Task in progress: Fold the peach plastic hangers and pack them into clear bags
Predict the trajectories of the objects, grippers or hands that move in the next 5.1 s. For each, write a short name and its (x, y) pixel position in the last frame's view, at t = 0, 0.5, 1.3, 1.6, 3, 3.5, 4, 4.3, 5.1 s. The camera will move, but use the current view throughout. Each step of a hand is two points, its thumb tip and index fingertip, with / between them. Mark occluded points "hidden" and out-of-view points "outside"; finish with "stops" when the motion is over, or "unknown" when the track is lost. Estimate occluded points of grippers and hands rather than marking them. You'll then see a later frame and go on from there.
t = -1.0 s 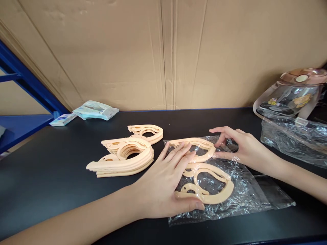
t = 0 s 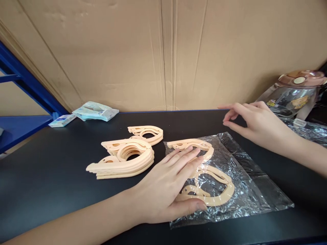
peach folding hanger: (147, 133) (147, 133) (147, 129) (172, 121) hidden hidden (258, 184) (236, 188) (216, 187)
left hand: (210, 215)/(206, 160) (207, 208)/(203, 162) (210, 221)/(202, 166) (209, 232)/(204, 164) (209, 230)/(206, 165) (210, 227)/(205, 163) (212, 230)/(206, 161) (211, 228)/(209, 159) (166, 213)/(171, 210)
right hand: (225, 122)/(217, 113) (162, 140)/(154, 127) (152, 140)/(142, 121) (177, 131)/(169, 110) unknown

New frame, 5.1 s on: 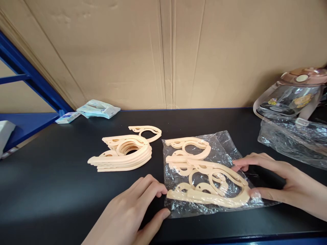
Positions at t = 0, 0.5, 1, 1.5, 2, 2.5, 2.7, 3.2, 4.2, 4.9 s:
clear plastic bag: (214, 177) (213, 177) (212, 177) (208, 158) stops
peach folding hanger: (190, 148) (190, 148) (190, 148) (188, 139) (184, 135) stops
peach folding hanger: (209, 183) (202, 185) (199, 184) (193, 165) (193, 162) (192, 161) (191, 160) (191, 160) (194, 161) (194, 162)
peach folding hanger: (146, 133) (146, 133) (146, 133) (146, 133) (146, 133) (145, 132) (145, 132) (150, 102) (248, 150) (219, 147)
right hand: (247, 188)/(234, 165) (235, 191)/(220, 164) (228, 185)/(216, 161) (217, 167)/(210, 150) (216, 124)/(206, 122) (152, 142)/(141, 129) (148, 144)/(138, 129) (156, 120)/(148, 97) (261, 158)/(234, 132) (233, 159)/(215, 131)

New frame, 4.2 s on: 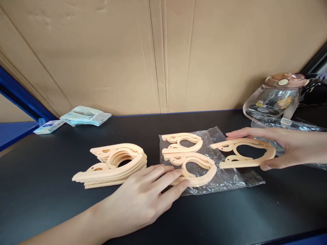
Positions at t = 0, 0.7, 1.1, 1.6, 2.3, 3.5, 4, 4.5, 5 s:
clear plastic bag: (205, 163) (204, 163) (205, 163) (205, 162) (211, 163) (199, 166) (193, 166) (179, 129) (177, 119)
peach folding hanger: (192, 168) (192, 170) (193, 171) (193, 171) (196, 172) (201, 176) (186, 174) (176, 134) (176, 129)
peach folding hanger: (244, 153) (216, 151) (195, 151) (189, 150) (190, 150) (181, 150) (181, 151) (174, 124) (173, 117)
left hand: (173, 192)/(188, 182) (171, 190)/(187, 179) (171, 189)/(186, 179) (172, 187)/(186, 179) (193, 240)/(200, 183) (202, 224)/(203, 182) (222, 222)/(225, 191) (199, 159)/(195, 148) (190, 141)/(188, 138)
right hand: (257, 160)/(230, 136) (230, 163)/(211, 135) (217, 162)/(204, 134) (213, 155)/(204, 134) (219, 134)/(219, 122) (178, 144)/(177, 137) (179, 143)/(177, 138) (172, 119)/(169, 117) (170, 108)/(168, 106)

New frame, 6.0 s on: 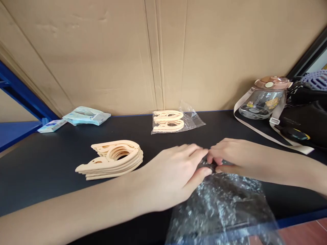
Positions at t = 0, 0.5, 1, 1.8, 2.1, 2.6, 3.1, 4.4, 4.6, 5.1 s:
clear plastic bag: (222, 208) (207, 189) (203, 178) (201, 176) (199, 171) (194, 168) (199, 170) (193, 172) (192, 181) (192, 179)
left hand: (208, 169)/(207, 151) (185, 180)/(192, 168) (178, 179)/(179, 159) (194, 219)/(186, 156) (187, 193)/(183, 155) (183, 191)/(173, 152) (182, 195)/(174, 149) (182, 198)/(171, 149) (182, 196)/(173, 149) (180, 194)/(172, 151)
right hand: (217, 165)/(215, 168) (202, 154)/(199, 155) (213, 155)/(213, 159) (214, 172)/(195, 146) (208, 174)/(191, 146) (215, 186)/(192, 147) (203, 182)/(181, 160) (187, 142)/(177, 130) (135, 164)/(126, 144) (100, 170)/(94, 131)

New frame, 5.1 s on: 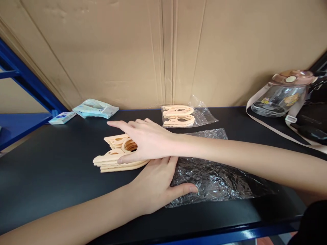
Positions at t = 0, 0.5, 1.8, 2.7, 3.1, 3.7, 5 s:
peach folding hanger: (123, 148) (223, 114) (223, 150) (204, 147) (191, 147) (188, 146) (187, 146)
right hand: (116, 161)/(108, 122) (217, 127)/(214, 94) (227, 161)/(211, 135) (221, 154)/(208, 122) (211, 148)/(203, 126) (207, 149)/(203, 131) (217, 138)/(211, 116)

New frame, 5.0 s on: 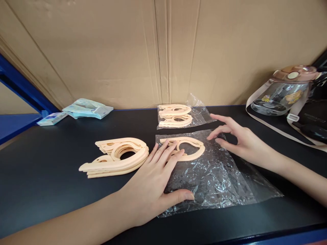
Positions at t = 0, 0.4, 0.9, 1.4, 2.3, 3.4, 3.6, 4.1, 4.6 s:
clear plastic bag: (212, 174) (212, 173) (211, 180) (212, 178) (207, 173) (206, 173) (204, 172) (209, 173) (213, 182)
peach folding hanger: (117, 153) (117, 153) (112, 155) (162, 121) (229, 171) (195, 177) (191, 177) stops
left hand: (194, 195)/(184, 151) (197, 198)/(183, 151) (195, 197)/(187, 152) (197, 198)/(185, 152) (195, 195)/(184, 151) (196, 202)/(183, 151) (195, 203)/(182, 152) outside outside/(198, 222)
right hand: (216, 139)/(209, 116) (220, 128)/(214, 112) (114, 175)/(109, 131) (166, 144)/(160, 98) (238, 184)/(217, 143) (223, 175)/(213, 148) (218, 178)/(208, 147) (207, 132)/(199, 120) (112, 182)/(100, 134)

